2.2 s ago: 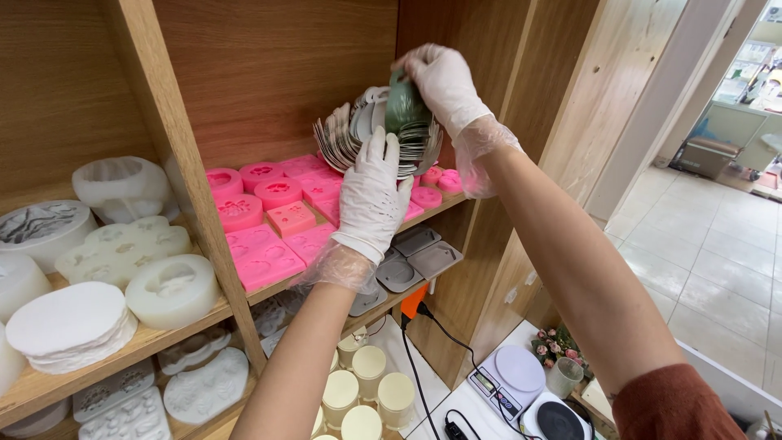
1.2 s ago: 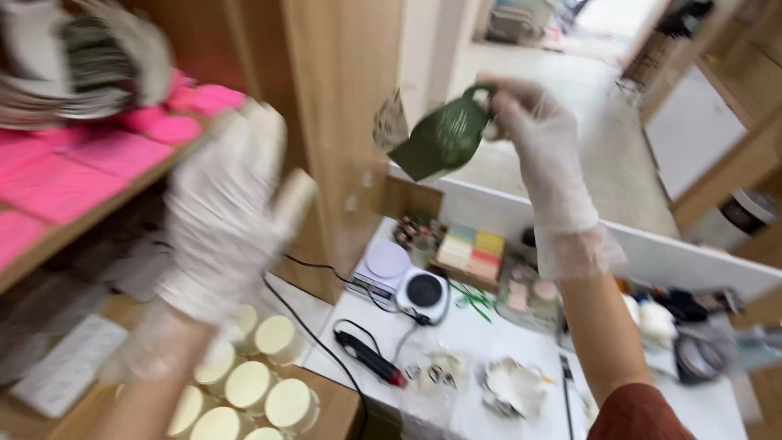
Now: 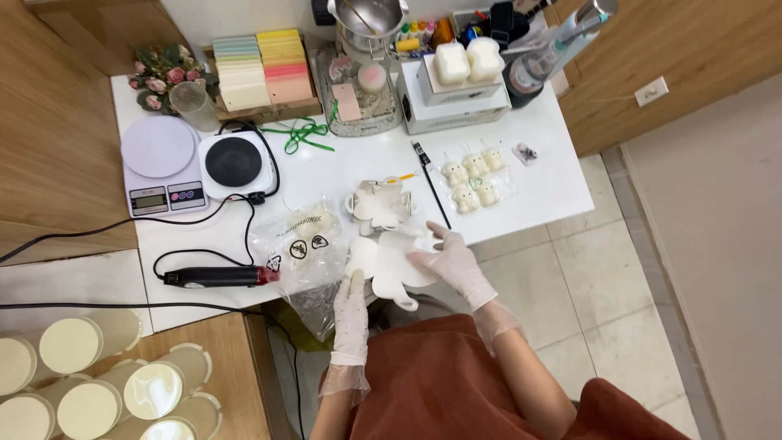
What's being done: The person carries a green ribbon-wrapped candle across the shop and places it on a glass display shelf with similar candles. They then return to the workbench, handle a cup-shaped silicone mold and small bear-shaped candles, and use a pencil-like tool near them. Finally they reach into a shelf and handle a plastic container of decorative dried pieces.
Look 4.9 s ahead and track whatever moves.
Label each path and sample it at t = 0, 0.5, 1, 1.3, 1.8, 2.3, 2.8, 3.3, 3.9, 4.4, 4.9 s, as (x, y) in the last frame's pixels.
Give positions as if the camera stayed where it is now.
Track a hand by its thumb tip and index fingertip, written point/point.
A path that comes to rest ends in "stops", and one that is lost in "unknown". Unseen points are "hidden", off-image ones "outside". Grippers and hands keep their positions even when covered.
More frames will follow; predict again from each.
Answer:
green and white foldable paper box: (391, 263) (451, 203) (454, 188) (437, 185) (412, 197) (390, 178) (383, 173) (383, 173) (383, 173) (385, 172) (412, 139)
stack of white foldable paper boxes: (380, 205) (380, 205) (393, 186) (354, 138) (277, 39) (348, 33) stops
thin yellow tool: (401, 177) (401, 177) (401, 177) (401, 177) (401, 177) (401, 177) (401, 177) (417, 152) (442, 152) (438, 168) (456, 177)
thin black paintbrush: (436, 197) (436, 197) (436, 197) (436, 197) (436, 197) (436, 197) (436, 197) (436, 197) (459, 186) stops
left hand: (358, 274)/(365, 267) (370, 220)/(347, 210) (353, 189)/(345, 186) (307, 158)/(298, 161) (244, 67)/(237, 77) (274, 76)/(222, 97) (353, 233)/(316, 246) (357, 239)/(320, 243) (432, 199)/(409, 188) (416, 174)/(415, 173) (432, 189)/(433, 190)
right hand: (411, 255)/(427, 224) (467, 217)/(464, 214) (473, 194)/(469, 194) (458, 187)/(454, 188) (437, 195)/(432, 197) (417, 185)/(412, 188) (426, 166)/(423, 163) (425, 161)/(426, 156) (466, 207)/(475, 203) (469, 207)/(474, 209) (464, 215)/(469, 216)

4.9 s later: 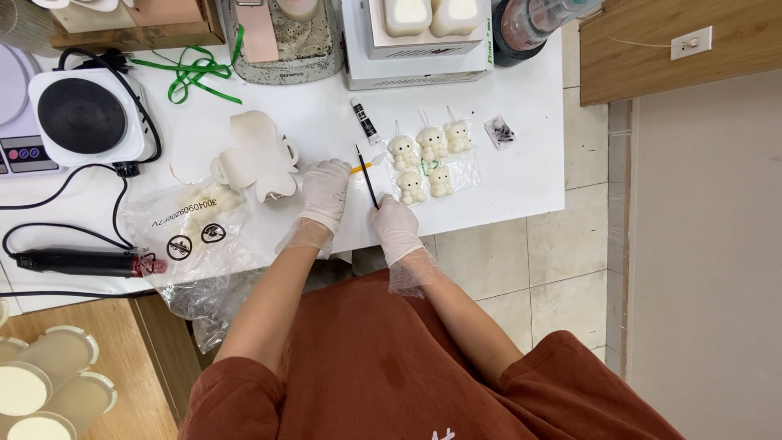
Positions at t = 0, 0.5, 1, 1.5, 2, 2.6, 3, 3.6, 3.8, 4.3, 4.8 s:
thin black paintbrush: (367, 176) (364, 179) (386, 186) stops
small black paint tube: (365, 123) (365, 123) (365, 123) (360, 129) (358, 125) (357, 126) (353, 138) (359, 153) (357, 160) (365, 149) (387, 122)
small plastic scrap with black paint: (500, 131) (500, 131) (500, 131) (491, 128) (495, 128) (458, 112) (363, 137) (363, 155) (366, 161) (422, 189) (534, 145)
left hand: (337, 173)/(339, 172) (333, 178)/(336, 174) (341, 182)/(338, 176) (345, 115)/(352, 109) (348, 112)/(347, 113) (363, 144)/(353, 129) (359, 171)/(343, 151) (361, 184)/(353, 160) (359, 188)/(354, 165) (362, 176)/(356, 156) (388, 134)/(380, 123)
right hand: (373, 208)/(382, 207) (368, 209)/(383, 205) (388, 194)/(401, 192) (500, 122)/(516, 116) (505, 124)/(511, 124) (472, 111)/(475, 100) (371, 144)/(371, 131) (374, 160)/(367, 148) (376, 166)/(371, 156) (425, 188)/(419, 179) (543, 140)/(537, 135)

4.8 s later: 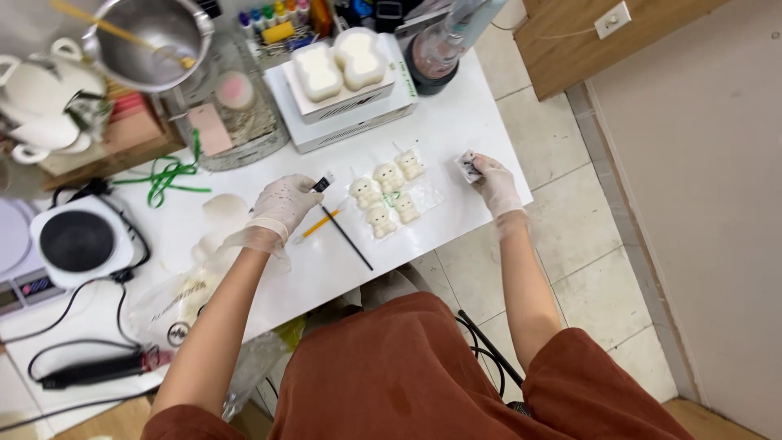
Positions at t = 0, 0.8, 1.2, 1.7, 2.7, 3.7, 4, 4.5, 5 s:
thin black paintbrush: (347, 237) (347, 237) (347, 237) (361, 225) (384, 204) (380, 215) stops
small black paint tube: (321, 185) (350, 158) (357, 165) stops
small plastic scrap with black paint: (468, 166) (488, 159) stops
left hand: (321, 197)/(314, 188) (342, 171)/(336, 152) (305, 202)/(295, 184) (159, 415)/(146, 403) (248, 379)/(237, 362) (301, 353)/(290, 336) (300, 357)/(290, 339) (296, 361)/(286, 345) (292, 363)/(282, 347)
right hand: (477, 159)/(472, 155) (504, 170)/(515, 156) (523, 159)/(536, 146) (272, 201)/(268, 174) (405, 242)/(412, 228) (400, 249)/(402, 238) (398, 252)/(401, 239) (394, 254)/(399, 238) (390, 253)/(392, 243)

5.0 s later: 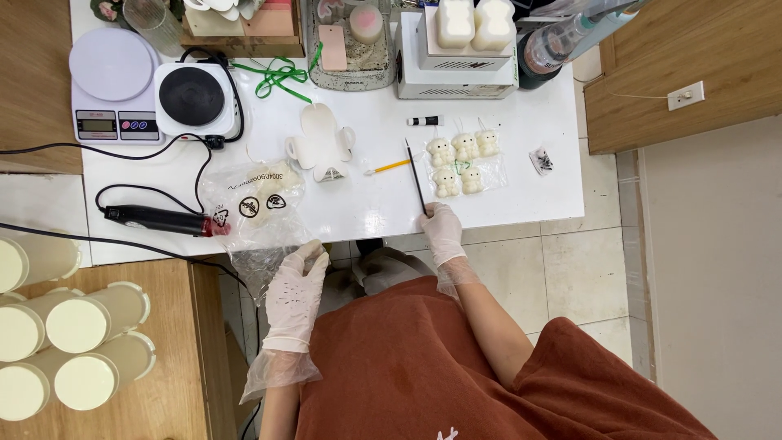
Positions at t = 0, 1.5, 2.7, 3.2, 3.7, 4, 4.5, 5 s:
thin black paintbrush: (417, 178) (379, 181) hidden hidden hidden hidden hidden hidden
left hand: (325, 257)/(317, 243) (323, 252)/(315, 237) (248, 350)/(244, 337) unknown
right hand: (422, 215)/(426, 207) (378, 223)/(391, 212) (210, 265)/(205, 247) (105, 373)/(94, 347) outside outside outside unknown

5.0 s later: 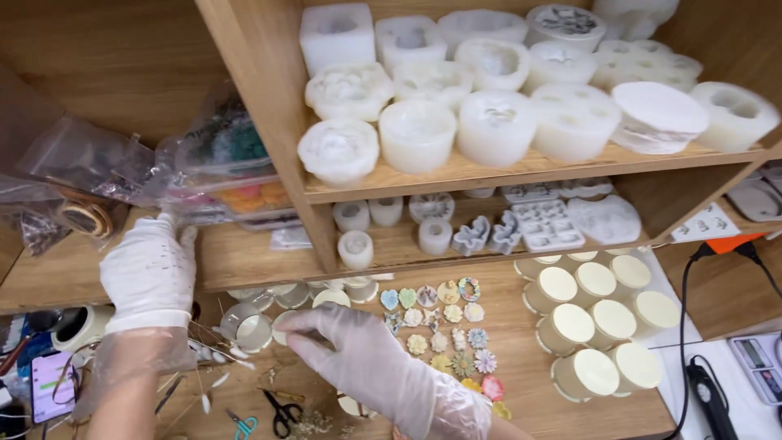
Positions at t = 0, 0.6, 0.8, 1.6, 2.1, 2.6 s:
clear plastic bag of small metal pieces: (177, 175) (143, 165) (144, 160) (152, 153) stops
left hand: (193, 232)/(176, 212) (190, 212)/(162, 203) (189, 210)/(161, 197) (185, 198)/(152, 194) (187, 194)/(155, 184) (187, 193)/(157, 183)
right hand: (290, 343)/(285, 326) (197, 253)/(190, 242) (206, 240)/(203, 231) (214, 240)/(214, 222) (208, 229)/(208, 213) (211, 234)/(217, 214)

